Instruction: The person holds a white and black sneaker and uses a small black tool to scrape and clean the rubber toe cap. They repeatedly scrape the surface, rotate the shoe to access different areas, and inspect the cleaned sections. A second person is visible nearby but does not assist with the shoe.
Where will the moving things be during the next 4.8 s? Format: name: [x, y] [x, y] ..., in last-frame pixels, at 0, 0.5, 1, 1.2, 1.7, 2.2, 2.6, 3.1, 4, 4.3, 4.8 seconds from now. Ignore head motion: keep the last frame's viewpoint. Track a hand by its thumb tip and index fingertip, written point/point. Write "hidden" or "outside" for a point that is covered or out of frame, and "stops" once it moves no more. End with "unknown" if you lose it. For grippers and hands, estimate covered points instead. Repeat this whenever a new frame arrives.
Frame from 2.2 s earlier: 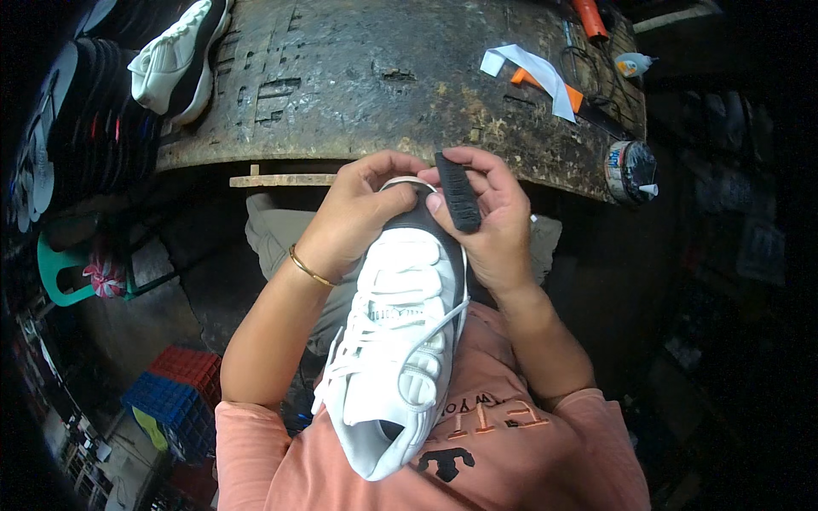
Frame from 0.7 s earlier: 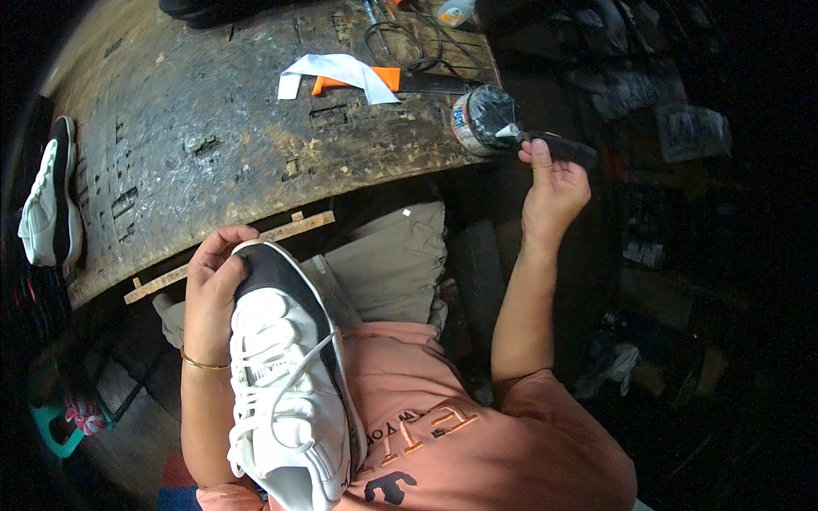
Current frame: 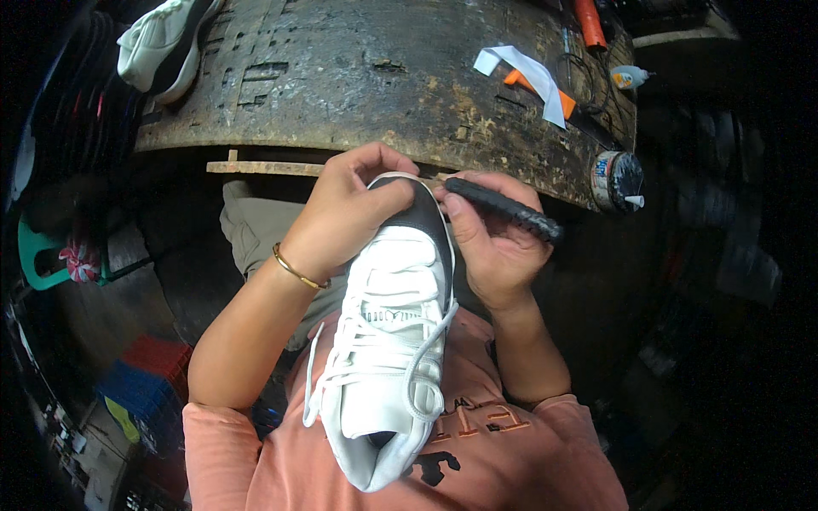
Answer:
white and black sneaker: [390, 326] [394, 332] [406, 335] [406, 335] [408, 335] [393, 333] [383, 335] [378, 337] [344, 320] [349, 312] [345, 308]
small black-handled blade tool: [501, 208] [494, 206] [492, 207] [491, 208] [490, 209] [559, 160] [583, 160] [582, 157] [500, 109] [478, 102] [478, 102]
left hand: [402, 196]/[413, 174] [409, 205]/[419, 181] [416, 205]/[426, 183] [418, 206]/[426, 183] [418, 206]/[426, 185] [411, 205]/[421, 173] [375, 195]/[406, 177] [360, 159]/[395, 184] [340, 195]/[366, 177] [342, 192]/[373, 162] [340, 180]/[374, 137]
right hand: [447, 202]/[467, 176] [445, 202]/[462, 177] [448, 204]/[460, 179] [447, 204]/[458, 177] [450, 206]/[458, 175] [514, 159]/[523, 140] [544, 156]/[550, 143] [548, 152]/[548, 146] [500, 131]/[520, 136] [429, 166]/[404, 134] [388, 170]/[373, 138]

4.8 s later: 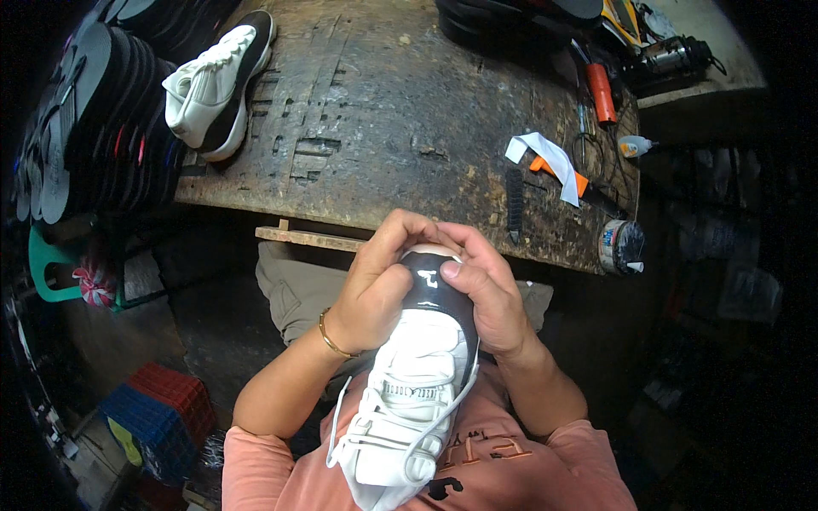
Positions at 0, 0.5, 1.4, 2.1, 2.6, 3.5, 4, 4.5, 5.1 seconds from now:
white and black sneaker: [409, 377] [411, 376] [416, 371] [411, 371] [432, 375] [450, 379] [448, 383] [445, 388] [456, 390]
small black-handled blade tool: [514, 204] [514, 204] [514, 204] [514, 195] [661, 290] [661, 293] [649, 296] [553, 292] [552, 298]
left hand: [405, 273]/[434, 237] [407, 272]/[438, 234] [434, 262]/[435, 224] [421, 262]/[437, 237] [438, 269]/[459, 241] [451, 278]/[479, 250] [470, 280]/[483, 256] [470, 286]/[484, 257] [477, 286]/[490, 260]
right hand: [446, 267]/[426, 231] [447, 266]/[429, 229] [449, 259]/[433, 232] [505, 207]/[529, 217] [651, 274]/[654, 266] [650, 279]/[650, 277] [623, 281]/[633, 268] [504, 286]/[522, 262] [509, 287]/[524, 265]

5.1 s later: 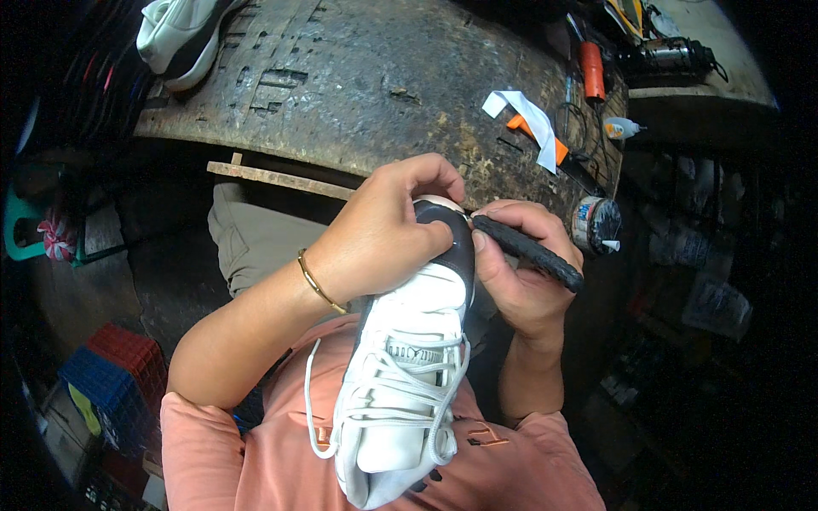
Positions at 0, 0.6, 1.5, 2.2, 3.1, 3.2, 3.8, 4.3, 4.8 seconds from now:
white and black sneaker: [406, 351] [405, 352] [400, 350] [389, 354] [366, 348] [367, 350] [373, 372] [376, 370] [301, 364]
small black-handled blade tool: [525, 250] [525, 251] [521, 251] [556, 212] [512, 162] stops
left hand: [438, 233]/[455, 206] [437, 234]/[455, 207] [435, 234]/[452, 205] [415, 230]/[442, 210] [364, 219]/[397, 207] [364, 223]/[400, 209] [376, 239]/[418, 221] [345, 227]/[366, 180] [283, 258]/[378, 221]
right hand: [475, 236]/[494, 211] [474, 238]/[493, 213] [474, 238]/[490, 215] [514, 208]/[526, 192] [417, 252]/[427, 207] [415, 257]/[426, 211] [426, 279]/[444, 211] [431, 277]/[444, 221] [466, 350]/[527, 216]

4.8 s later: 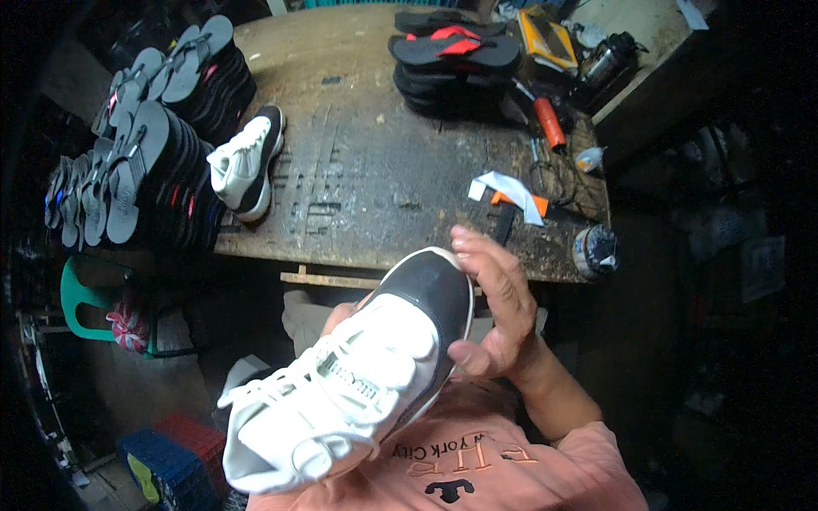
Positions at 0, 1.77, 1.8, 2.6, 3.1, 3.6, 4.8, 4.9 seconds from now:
white and black sneaker: [355, 373] [360, 423] [357, 422] [337, 407] stops
left hand: [343, 316]/[398, 290] [336, 370]/[408, 340] [332, 366]/[406, 336] [340, 361]/[381, 343] [332, 358]/[375, 347] [339, 365]/[375, 352] stops
right hand: [452, 346]/[467, 258] [455, 440]/[448, 332] [450, 430]/[442, 326] [427, 338]/[418, 325] [417, 342]/[412, 336] [414, 341]/[411, 334] stops

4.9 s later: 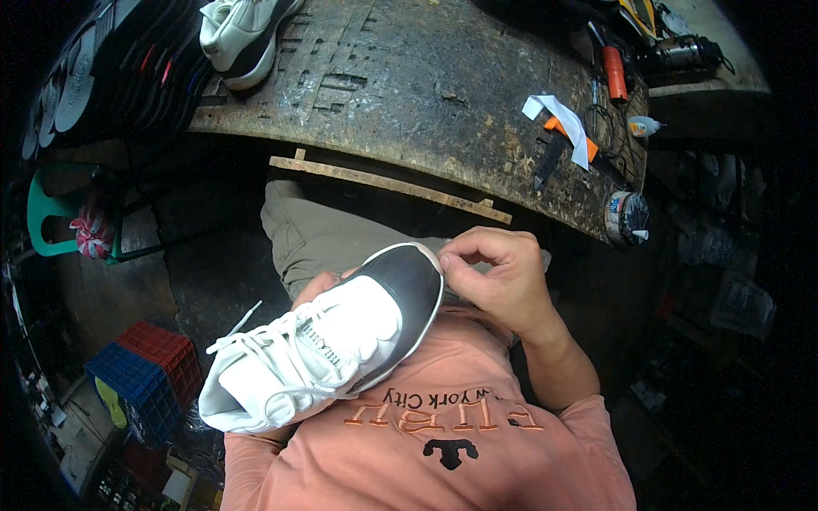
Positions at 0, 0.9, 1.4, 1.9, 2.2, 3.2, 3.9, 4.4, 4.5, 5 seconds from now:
white and black sneaker: [330, 342] [335, 354] [330, 350] [331, 349] [337, 358] [329, 353] [330, 351] [332, 353] [332, 352] [345, 306]
left hand: [342, 285]/[388, 271] [342, 296]/[382, 280] [340, 294]/[387, 276] [341, 295]/[386, 275] [341, 297]/[397, 279] [339, 299]/[379, 281] [352, 293]/[389, 276] [357, 291]/[391, 275] [358, 291]/[391, 274] [361, 242]/[386, 219]

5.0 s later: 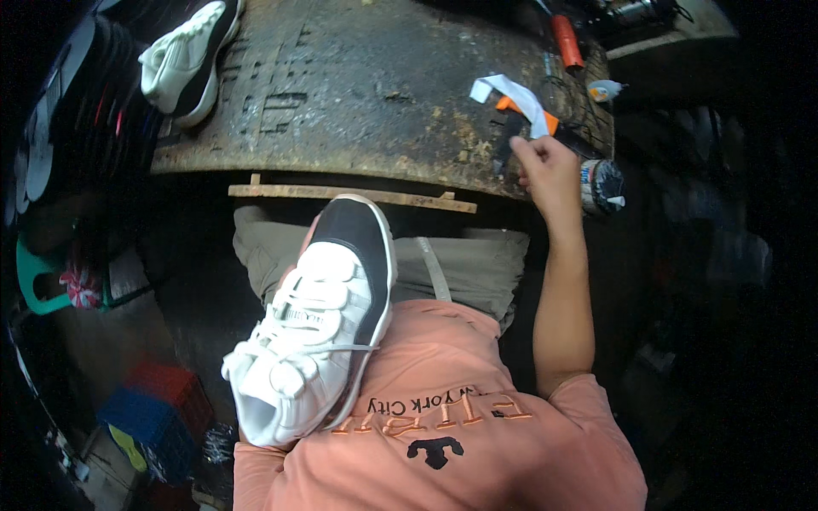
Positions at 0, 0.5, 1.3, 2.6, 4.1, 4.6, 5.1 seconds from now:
white and black sneaker: [317, 322] [316, 334] [331, 331] [358, 342] [368, 356] stops
small black-handled blade tool: [507, 142] [590, 198] [645, 217] [498, 223] [489, 232] [492, 230] [485, 232]
left hand: [322, 257]/[344, 230] [318, 229]/[319, 188] [321, 241]/[354, 201] [403, 236]/[400, 211] [411, 242]/[407, 218] stops
right hand: [507, 143]/[517, 162] [568, 205]/[561, 209] [626, 212]/[625, 209] [451, 229]/[460, 205] [447, 241]/[451, 215] stops

